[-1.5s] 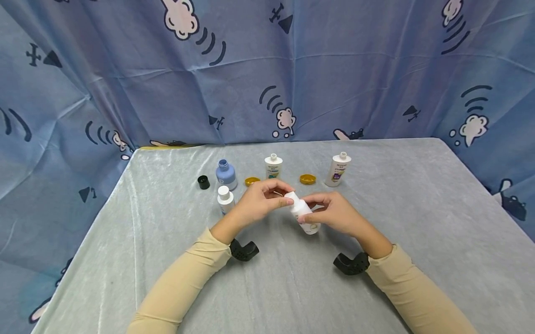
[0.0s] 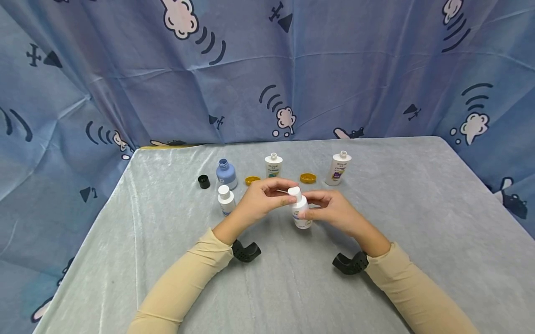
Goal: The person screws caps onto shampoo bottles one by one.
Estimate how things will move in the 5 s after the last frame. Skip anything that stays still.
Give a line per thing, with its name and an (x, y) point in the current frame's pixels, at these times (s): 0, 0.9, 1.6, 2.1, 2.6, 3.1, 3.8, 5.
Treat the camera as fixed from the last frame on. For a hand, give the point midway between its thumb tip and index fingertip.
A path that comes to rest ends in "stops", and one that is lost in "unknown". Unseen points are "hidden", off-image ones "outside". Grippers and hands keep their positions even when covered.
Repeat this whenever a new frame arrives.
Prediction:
left hand: (306, 193) (307, 196) (308, 200) (309, 200) (304, 193) (276, 166) (220, 151) (215, 176)
right hand: (305, 205) (303, 205) (303, 208) (303, 209) (309, 205) (314, 180) (249, 159) (237, 169)

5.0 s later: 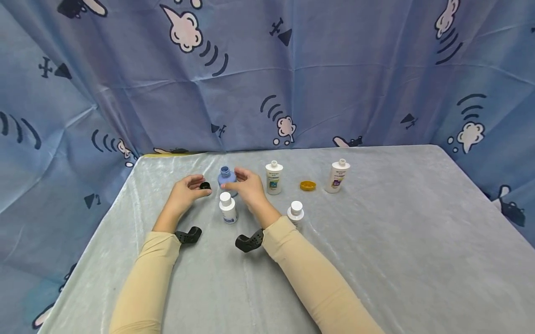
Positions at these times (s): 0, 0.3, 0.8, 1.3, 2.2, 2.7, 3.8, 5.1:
light blue bottle: (227, 181) (228, 181) (228, 180) (227, 178) (249, 163) (298, 162) (312, 177) (308, 180)
black screw cap: (205, 188) (205, 188) (206, 188) (203, 181) (216, 166) (233, 171) (275, 165) (285, 167)
left hand: (217, 182) (217, 184) (218, 187) (215, 181) (227, 166) (243, 173) (279, 165) (288, 162)
right hand: (238, 176) (237, 178) (236, 179) (235, 176) (256, 159) (302, 159) (318, 173) (313, 178)

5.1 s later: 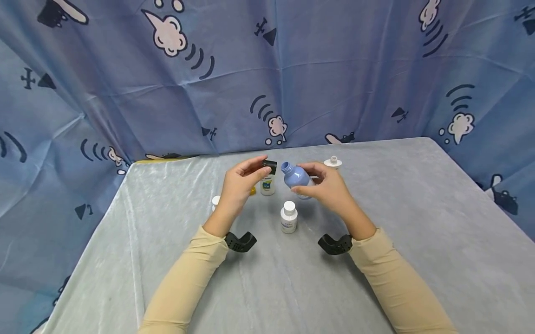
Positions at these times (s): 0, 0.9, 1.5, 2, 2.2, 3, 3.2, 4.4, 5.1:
black screw cap: (270, 167) (277, 167) (279, 172) stops
left hand: (278, 162) (284, 163) (288, 167) (289, 167) (286, 165) stops

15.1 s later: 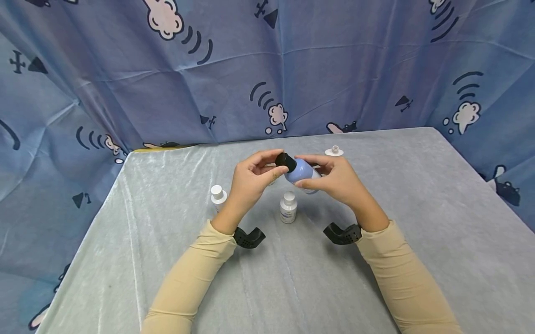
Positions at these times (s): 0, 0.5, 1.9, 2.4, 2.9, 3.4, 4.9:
light blue bottle: (302, 173) (296, 168) (215, 166) (206, 173) stops
black screw cap: (286, 161) (280, 155) (206, 150) (198, 159) stops
left hand: (294, 160) (288, 154) (216, 147) (209, 155) (209, 158) (205, 152) (262, 171)
right hand: (305, 171) (305, 166) (303, 170) (303, 171) (301, 172) (300, 171) (286, 164)

